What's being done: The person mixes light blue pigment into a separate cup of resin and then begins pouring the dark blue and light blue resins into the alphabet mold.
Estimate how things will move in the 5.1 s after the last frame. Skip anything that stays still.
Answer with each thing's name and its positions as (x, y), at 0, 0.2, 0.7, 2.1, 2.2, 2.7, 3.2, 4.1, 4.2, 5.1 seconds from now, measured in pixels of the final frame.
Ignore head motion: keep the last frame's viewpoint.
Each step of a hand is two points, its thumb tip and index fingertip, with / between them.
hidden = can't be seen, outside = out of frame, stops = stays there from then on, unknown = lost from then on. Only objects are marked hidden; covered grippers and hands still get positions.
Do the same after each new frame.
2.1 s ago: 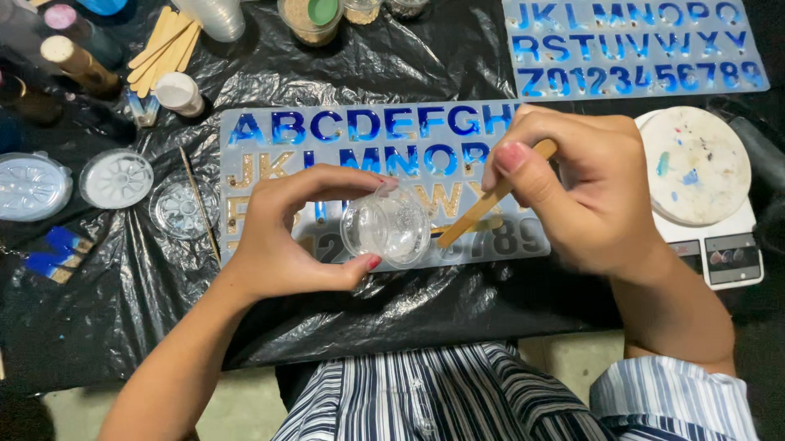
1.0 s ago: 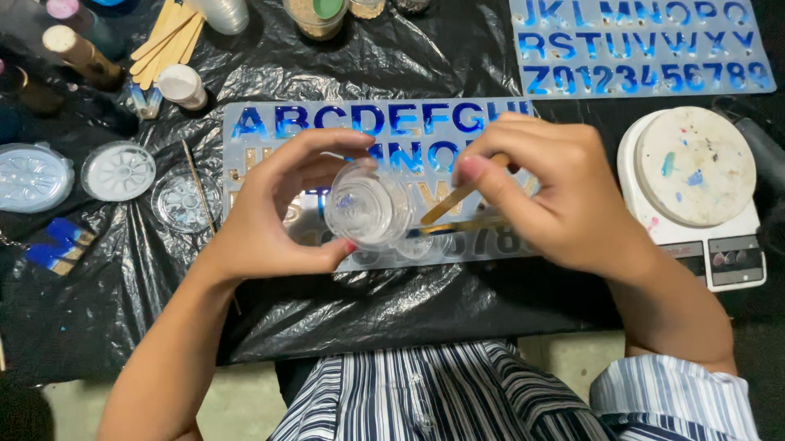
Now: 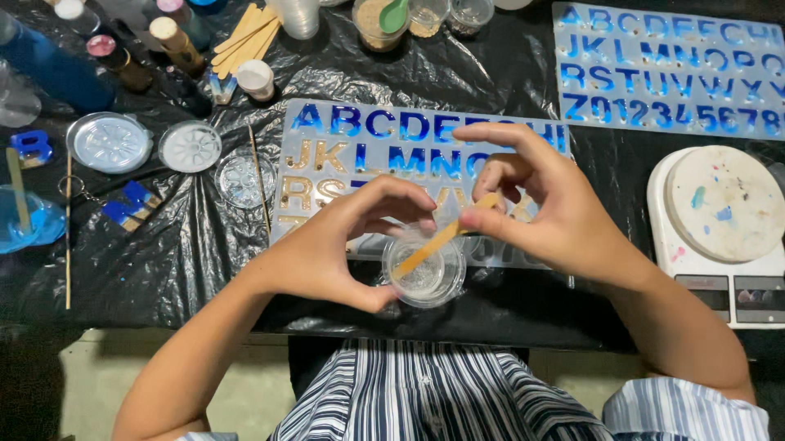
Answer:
clear plastic resin cup: (424, 267) (381, 248) (292, 188) (304, 186) (304, 186) (304, 186) (302, 184) (346, 218) (339, 217) (338, 219)
plain wooden stir stick: (442, 238) (406, 213) (287, 154) (298, 155) (298, 155) (298, 155) (298, 155) (414, 223) (414, 218) (435, 210)
small clear plastic cup: hidden hidden hidden hidden (362, 49) (375, 236) (382, 233) stops
left hand: (401, 296)/(428, 209) (361, 282)/(379, 196) (302, 215)/(276, 154) unknown
right hand: (460, 216)/(458, 136) (490, 247)/(478, 112) (576, 184)/(563, 79) (612, 148)/(622, 73) (617, 145)/(628, 71) (602, 146)/(613, 79) (592, 151)/(599, 90) (452, 228)/(440, 216) (454, 227)/(444, 211) (475, 209)/(462, 203)

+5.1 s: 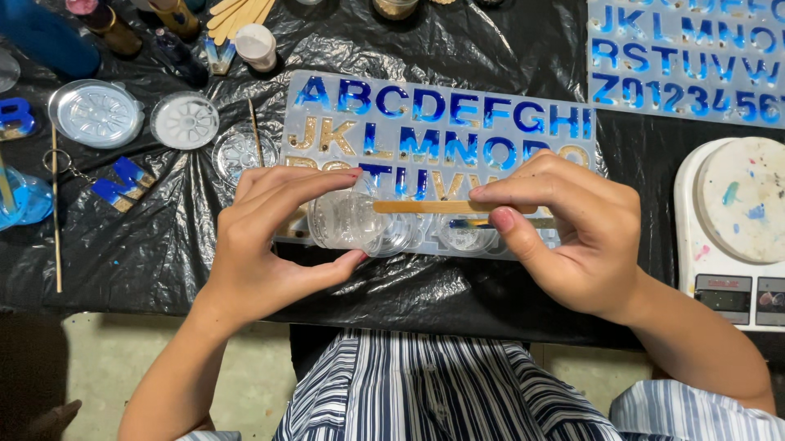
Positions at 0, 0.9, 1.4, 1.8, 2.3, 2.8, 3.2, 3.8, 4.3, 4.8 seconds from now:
clear plastic resin cup: (345, 214) (341, 215) (339, 217) (339, 217) (343, 216) (342, 223) (349, 230) (320, 220) (390, 253) (333, 24)
plain wooden stir stick: (451, 207) (454, 207) (458, 207) (460, 207) (463, 206) (465, 212) (459, 229) (445, 219) (427, 243) outside
left hand: (366, 248)/(351, 185) (364, 247)/(345, 182) (360, 247)/(341, 180) (359, 246)/(342, 182) (363, 247)/(347, 183) (353, 255)/(327, 178) (364, 262)/(343, 189) (330, 256)/(288, 171) (392, 294)/(365, 196) (362, 57)/outside
right hand: (497, 207)/(482, 199) (500, 206)/(486, 199) (502, 206)/(489, 198) (504, 205)/(490, 198) (506, 205)/(495, 197) (500, 205)/(490, 200) (477, 226)/(466, 223) (464, 223)/(451, 214) (467, 244)/(444, 205) (736, 232)/(698, 103)

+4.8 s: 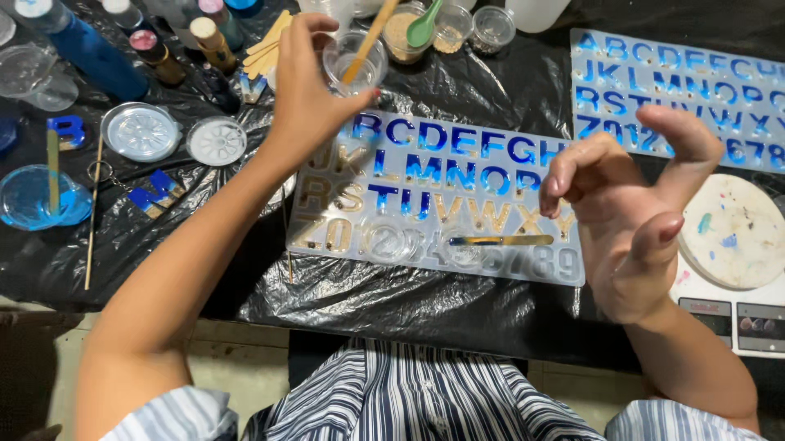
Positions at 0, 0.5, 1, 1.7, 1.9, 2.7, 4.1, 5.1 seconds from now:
dark blue pigment bottle: (218, 89) (218, 89) (217, 90) (474, 165) (518, 189) (523, 203) (485, 212) (482, 213)
dark pigment bottle cap: (208, 75) (208, 75) (201, 73) (446, 144) (498, 176) (469, 169) (406, 175) (407, 178)
left hand: (375, 92)/(337, 31) (337, 72)/(317, 35) (215, 86)/(204, 53) (446, 162)/(445, 115) (497, 194)/(502, 147) (472, 164)/(462, 174) (408, 172)/(399, 167) (411, 175)/(400, 168)
right hand: (671, 224)/(644, 129) (729, 233)/(679, 165) (704, 231)/(669, 165) (520, 206)/(492, 150) (523, 213)/(498, 178) (531, 223)/(528, 192) (480, 217)/(488, 196) (476, 219)/(484, 198)

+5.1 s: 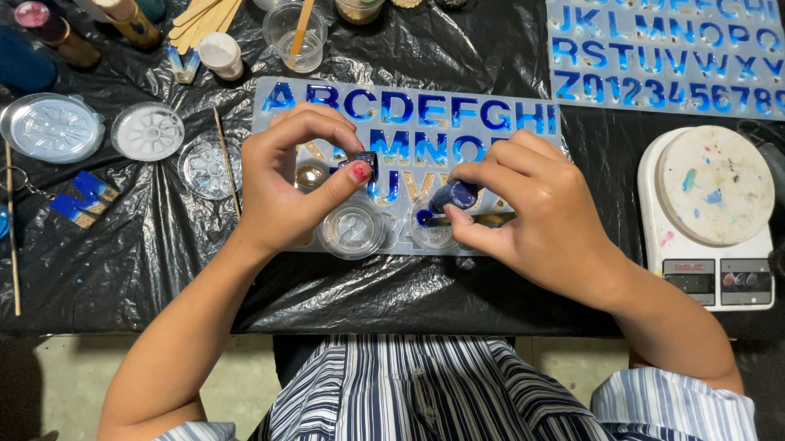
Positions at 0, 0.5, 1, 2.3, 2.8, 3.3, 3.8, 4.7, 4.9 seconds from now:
dark blue pigment bottle: (453, 198) (452, 200) (471, 160) (493, 183) (519, 190) (488, 208) (142, 71) (145, 48) (145, 48)
dark pigment bottle cap: (363, 165) (362, 165) (390, 155) (460, 199) (530, 184) (462, 197) (110, 42) (126, 27) (126, 27)
left hand: (369, 160)/(357, 153) (368, 159)/(355, 153) (391, 167)/(384, 136) (464, 216)/(431, 111) (519, 207)/(510, 96) (445, 202)/(401, 73) (122, 49)/(94, 13) (417, 209)/(402, 122) (444, 263)/(460, 168)
right hand: (449, 202)/(456, 179) (446, 206)/(457, 180) (486, 144)/(466, 151) (518, 152)/(477, 213) (531, 147)/(484, 128) (572, 152)/(449, 245) (675, 148)/(535, 150) (533, 226)/(535, 157) (514, 242)/(516, 199)

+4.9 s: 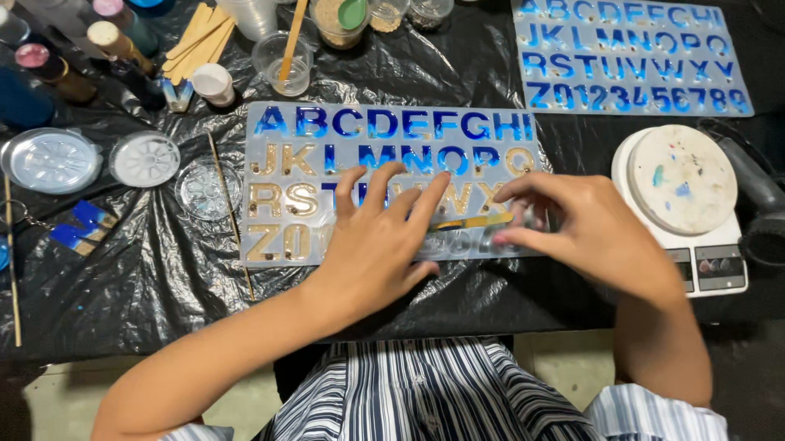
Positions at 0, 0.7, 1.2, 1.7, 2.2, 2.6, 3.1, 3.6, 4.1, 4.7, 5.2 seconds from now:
small cup for blue resin: (425, 226) (430, 190) (429, 209) (428, 210) (436, 222) (432, 213) (436, 218) (444, 234) (440, 222) (429, 217) (438, 227)
blue-tipped wooden stir stick: (469, 223) (466, 184) (464, 173) (456, 176) (461, 194) (462, 177) (459, 183) (452, 197) (453, 188) (443, 207) (449, 213)
left hand: (434, 268)/(441, 176) (435, 234)/(419, 147) (429, 243)/(417, 164) (432, 247)/(415, 167) (435, 254)/(426, 173) (433, 244)/(422, 170) (435, 248)/(428, 176) (438, 269)/(440, 186) (440, 253)/(429, 178) (435, 255)/(420, 177) (435, 258)/(429, 185)
right hand: (497, 242)/(496, 202) (473, 168)/(458, 183) (472, 175)/(455, 188) (468, 181)/(449, 181) (459, 194)/(445, 200) (467, 189)/(454, 200) (468, 196)/(455, 201) (462, 208)/(450, 212) (467, 196)/(450, 199) (459, 207)/(445, 211) (467, 232)/(452, 230)

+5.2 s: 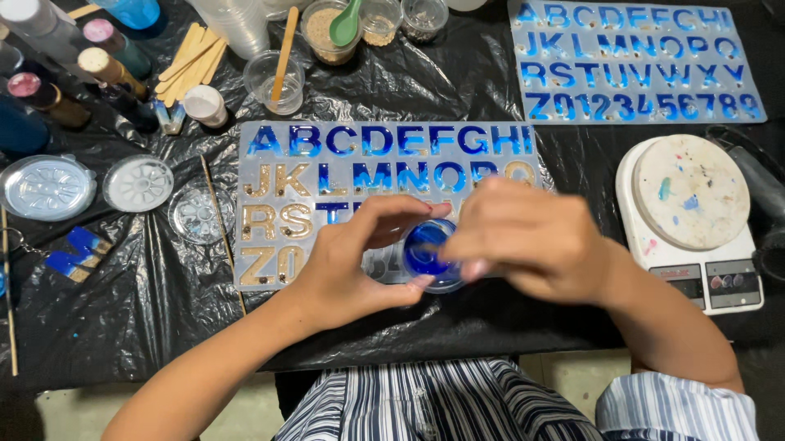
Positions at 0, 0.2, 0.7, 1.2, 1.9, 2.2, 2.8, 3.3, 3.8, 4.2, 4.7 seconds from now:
small cup for blue resin: (434, 254) (436, 251) (428, 242) (403, 234) (400, 212) (409, 220) (417, 224) (418, 226) (419, 231) (421, 233) (418, 222)
blue-tipped wooden stir stick: (442, 251) (450, 251) (451, 238) (452, 225) (479, 173) (526, 176) (455, 205) (444, 232) (424, 243) (429, 215) (450, 219)
left hand: (431, 286)/(424, 212) (431, 281)/(426, 217) (431, 281)/(418, 204) (415, 267)/(405, 196) (416, 249)/(384, 179) (421, 259)/(392, 181) (428, 264)/(393, 187) (426, 263)/(399, 190) (424, 264)/(405, 193) (427, 265)/(407, 196) (424, 262)/(402, 186)
right hand: (462, 268)/(447, 262) (472, 286)/(459, 275) (469, 264)/(454, 258) (473, 210)/(453, 219) (521, 143)/(492, 152) (592, 157)/(552, 164) (476, 192)/(457, 200) (464, 224)/(441, 227) (455, 254)/(438, 243) (451, 238)/(434, 229) (456, 228)/(444, 230)

